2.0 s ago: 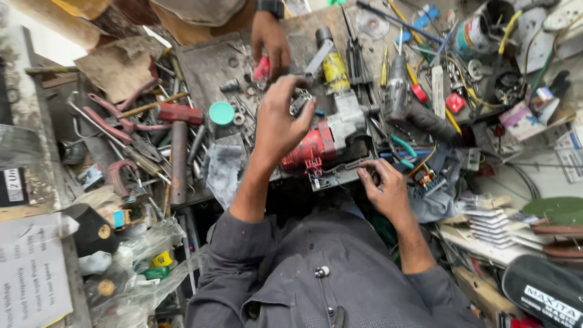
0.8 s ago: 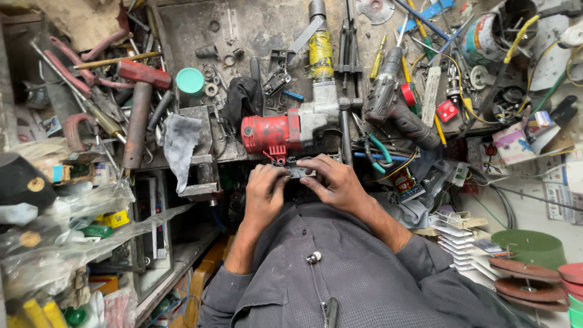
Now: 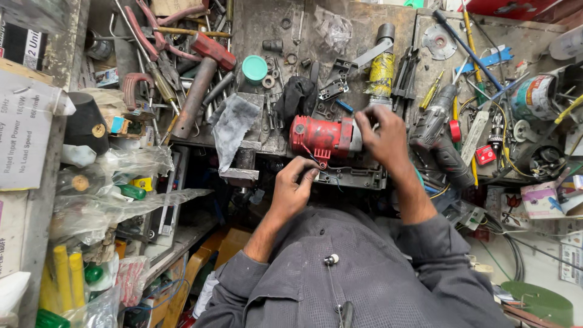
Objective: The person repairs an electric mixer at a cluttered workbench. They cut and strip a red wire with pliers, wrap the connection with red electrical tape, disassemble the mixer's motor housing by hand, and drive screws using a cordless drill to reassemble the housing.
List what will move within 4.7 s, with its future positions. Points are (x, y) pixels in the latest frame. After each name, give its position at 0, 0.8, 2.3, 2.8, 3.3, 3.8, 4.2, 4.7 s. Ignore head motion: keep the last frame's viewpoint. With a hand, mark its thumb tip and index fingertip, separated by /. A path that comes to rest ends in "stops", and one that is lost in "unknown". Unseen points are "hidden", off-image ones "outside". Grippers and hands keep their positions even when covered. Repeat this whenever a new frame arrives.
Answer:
black trigger switch: (333, 89) (333, 92) (338, 166) (341, 168) (327, 163) (334, 164) (328, 166) (327, 160)
thin red wire: (311, 156) (299, 151) hidden hidden hidden hidden hidden hidden
left hand: (313, 170)/(314, 167) (302, 163)/(305, 161) (336, 172)/(337, 148) (338, 176)/(339, 151) (329, 167)/(329, 155) (331, 166)/(332, 157) (330, 166)/(329, 162) (327, 158)/(328, 154)
right hand: (358, 115)/(363, 118) (339, 96)/(335, 78) (343, 177)/(355, 147) (346, 179)/(356, 151) (394, 157)/(421, 136) (424, 162)/(446, 139) (425, 154)/(448, 126) (425, 152)/(448, 123)

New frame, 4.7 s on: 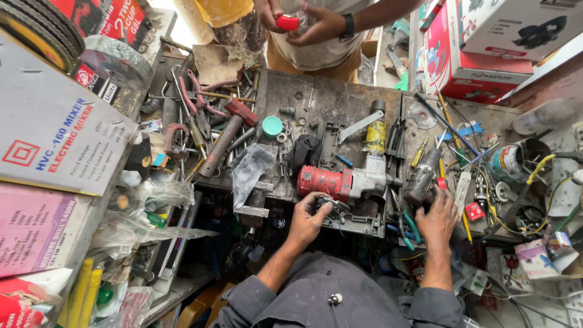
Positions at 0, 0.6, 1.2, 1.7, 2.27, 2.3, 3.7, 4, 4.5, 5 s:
black trigger switch: (331, 205) (331, 203) (328, 198) (329, 195) (330, 186) (329, 184) (335, 180) (333, 178) (329, 179) (326, 179)
grey cordless drill: (422, 182) (424, 181) (434, 184) (477, 234) (455, 252) (453, 254) (436, 270) (425, 272) (417, 267) (414, 265)
left hand: (330, 204)/(330, 201) (332, 203)/(333, 200) (330, 198)/(330, 195) (330, 192)/(331, 181) (332, 189)/(331, 172) (332, 189)/(330, 171) (336, 184)/(335, 172) (335, 182)/(333, 169) (329, 184)/(327, 169) (325, 183)/(326, 176)
right hand: (419, 206)/(437, 180) (422, 204)/(447, 180) (428, 206)/(458, 190) (454, 241)/(460, 228) (441, 276)/(428, 242) (439, 276)/(428, 241) (425, 292)/(429, 273) (410, 292)/(426, 262) (404, 288)/(416, 259) (393, 286)/(407, 255)

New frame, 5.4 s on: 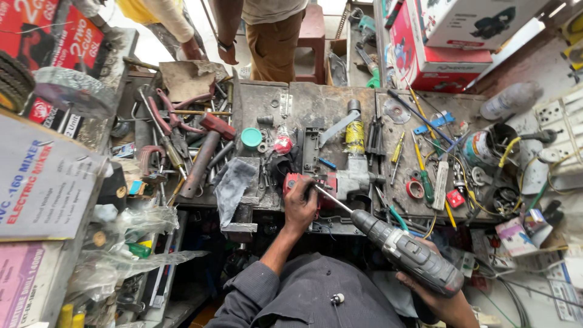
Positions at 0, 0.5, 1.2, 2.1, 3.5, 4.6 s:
grey cordless drill: (410, 255) (428, 238) (410, 173) stops
clear plastic packet with red part: (282, 143) (282, 143) (282, 143) (282, 143) (282, 143) (391, 203)
left hand: (315, 187)/(313, 180) (310, 182)/(309, 180) (312, 185)/(311, 183) (312, 185)/(312, 182) (305, 199)/(307, 198) (296, 195)/(298, 194)
right hand: (400, 276)/(409, 242) (417, 256)/(424, 228) (409, 192)/(418, 159) (320, 199)/(315, 179) (293, 159)/(281, 139) (404, 215)/(411, 212)

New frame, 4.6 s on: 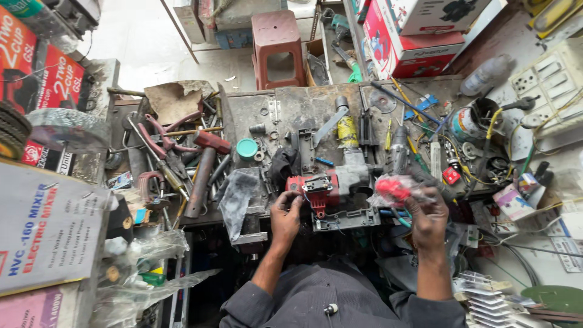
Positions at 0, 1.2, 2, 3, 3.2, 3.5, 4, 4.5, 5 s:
clear plastic packet with red part: (394, 190) outside hidden hidden hidden hidden hidden hidden hidden
thin red wire: (305, 197) hidden hidden (319, 215) (319, 219) (318, 217) (325, 217) (329, 217) (325, 211)
left hand: (299, 198)/(301, 196) (294, 184)/(294, 183) (287, 171)/(287, 169) (322, 225)/(320, 216) (320, 226)/(315, 217) (312, 220)/(307, 214) (320, 220)/(324, 219) (326, 220)/(328, 218) (325, 217)/(324, 212)
right hand: (408, 200)/(414, 196) outside outside (330, 229)/(326, 219) (328, 228)/(326, 221) (333, 213)/(332, 210) (332, 223)/(333, 216) (334, 224)/(335, 218) (337, 212)/(333, 205)

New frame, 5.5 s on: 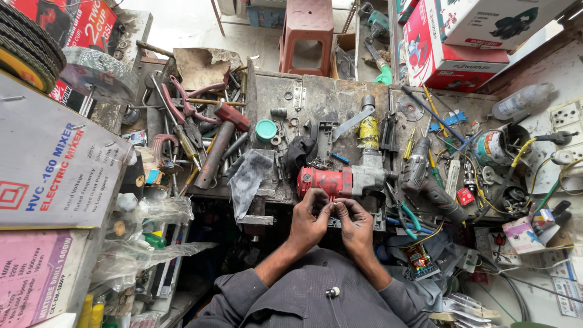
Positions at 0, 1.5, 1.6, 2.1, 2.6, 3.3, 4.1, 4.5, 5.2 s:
black trigger switch: (318, 164) (318, 164) (318, 164) (322, 160) (359, 162) (358, 203) (344, 210) (342, 210) (345, 218)
thin red wire: (332, 201) (322, 198) (320, 197) (316, 196) (319, 196) (326, 205) (320, 204) (322, 206) (324, 211)
left hand: (330, 204)/(329, 198) (322, 204)/(326, 202) (319, 203)/(324, 202) (317, 202)/(321, 202) (319, 202)/(323, 202) (324, 207)/(326, 207) (316, 205)/(320, 206) (318, 207)/(322, 207) (326, 216)/(328, 215)
right hand: (338, 205)/(334, 203) (325, 205)/(326, 200) (325, 203)/(325, 197) (315, 161)/(322, 154) (382, 156)/(366, 154) (373, 189)/(352, 190) (336, 219)/(341, 202) (341, 217)/(342, 205) (336, 226)/(339, 213)

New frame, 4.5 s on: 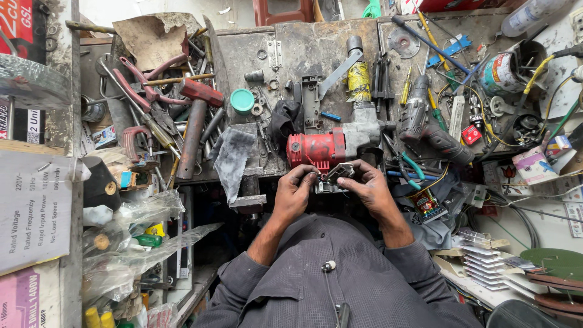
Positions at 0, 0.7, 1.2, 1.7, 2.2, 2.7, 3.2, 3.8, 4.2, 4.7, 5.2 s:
black trigger switch: (340, 172) (343, 181) (341, 183) (340, 186) (339, 187) (340, 187) (338, 189) (341, 185) (344, 181) (350, 177) (337, 164)
left hand: (314, 174)/(318, 173) (323, 183)/(325, 181) (323, 185)/(323, 182) (322, 188)/(322, 186) (323, 193)/(322, 189) (324, 195)/(325, 189) (326, 195)/(326, 180) (328, 192)/(333, 185) (332, 192)/(334, 186) (335, 186)/(339, 181) (325, 176)/(328, 170)
right hand: (340, 180)/(339, 166) (335, 189)/(337, 175) (332, 191)/(337, 175) (332, 192)/(335, 177) (332, 196)/(335, 181) (333, 197)/(335, 181) (333, 200)/(334, 185) (337, 196)/(344, 177) (340, 198)/(345, 171) (344, 191)/(350, 157) (426, 139)/(440, 115)

